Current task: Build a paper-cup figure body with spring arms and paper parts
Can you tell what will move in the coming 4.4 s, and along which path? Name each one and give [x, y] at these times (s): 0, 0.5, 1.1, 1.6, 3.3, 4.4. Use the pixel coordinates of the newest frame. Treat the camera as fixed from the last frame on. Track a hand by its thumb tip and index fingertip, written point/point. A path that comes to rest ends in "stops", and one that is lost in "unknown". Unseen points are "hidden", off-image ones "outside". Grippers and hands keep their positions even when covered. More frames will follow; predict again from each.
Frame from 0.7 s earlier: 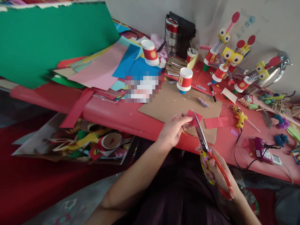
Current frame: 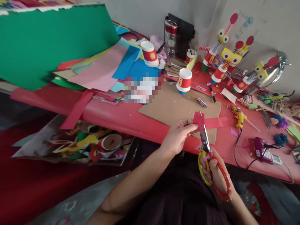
small red paper cutout: [199, 121] [200, 121] [198, 121] [197, 122] [195, 124] [193, 125]
right hand: [212, 159]/[204, 161] [212, 159]/[205, 162] [206, 158]/[199, 155] [208, 156]/[204, 163] unknown

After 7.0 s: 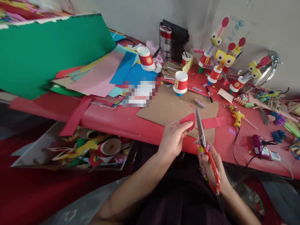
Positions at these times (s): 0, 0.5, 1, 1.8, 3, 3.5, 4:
scissors with red and yellow handles: [204, 148] [221, 125] [222, 129] stops
small red paper cutout: [189, 121] [190, 112] [197, 105] [191, 100] [200, 102] [197, 102] [195, 101]
small red paper cutout: hidden hidden hidden [195, 108] [191, 113] stops
left hand: [196, 122]/[191, 124] [193, 116]/[189, 117] [200, 105]/[196, 107] [192, 97]/[190, 98] [200, 105]/[198, 103] [197, 105]/[194, 105] [196, 105]/[193, 104]
right hand: [201, 153]/[196, 148] [221, 128]/[224, 125] [196, 105]/[198, 108] [199, 104]/[200, 110] [200, 103]/[201, 105] unknown

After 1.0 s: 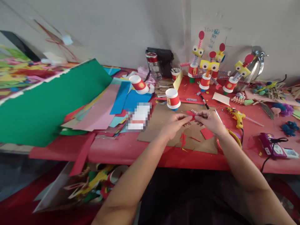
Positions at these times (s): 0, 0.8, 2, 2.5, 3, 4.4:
scissors with red and yellow handles: [227, 134] [227, 134] [227, 134] [227, 134] [227, 134] [208, 122]
small red paper cutout: [192, 116] [185, 112] [194, 113] [192, 113] [190, 112] [185, 102]
small red paper cutout: hidden [192, 118] [189, 124] stops
left hand: [194, 117]/[191, 119] [186, 110]/[184, 110] [195, 115]/[193, 114] [192, 116]/[189, 116] [191, 116]/[188, 115] [190, 103]/[187, 103]

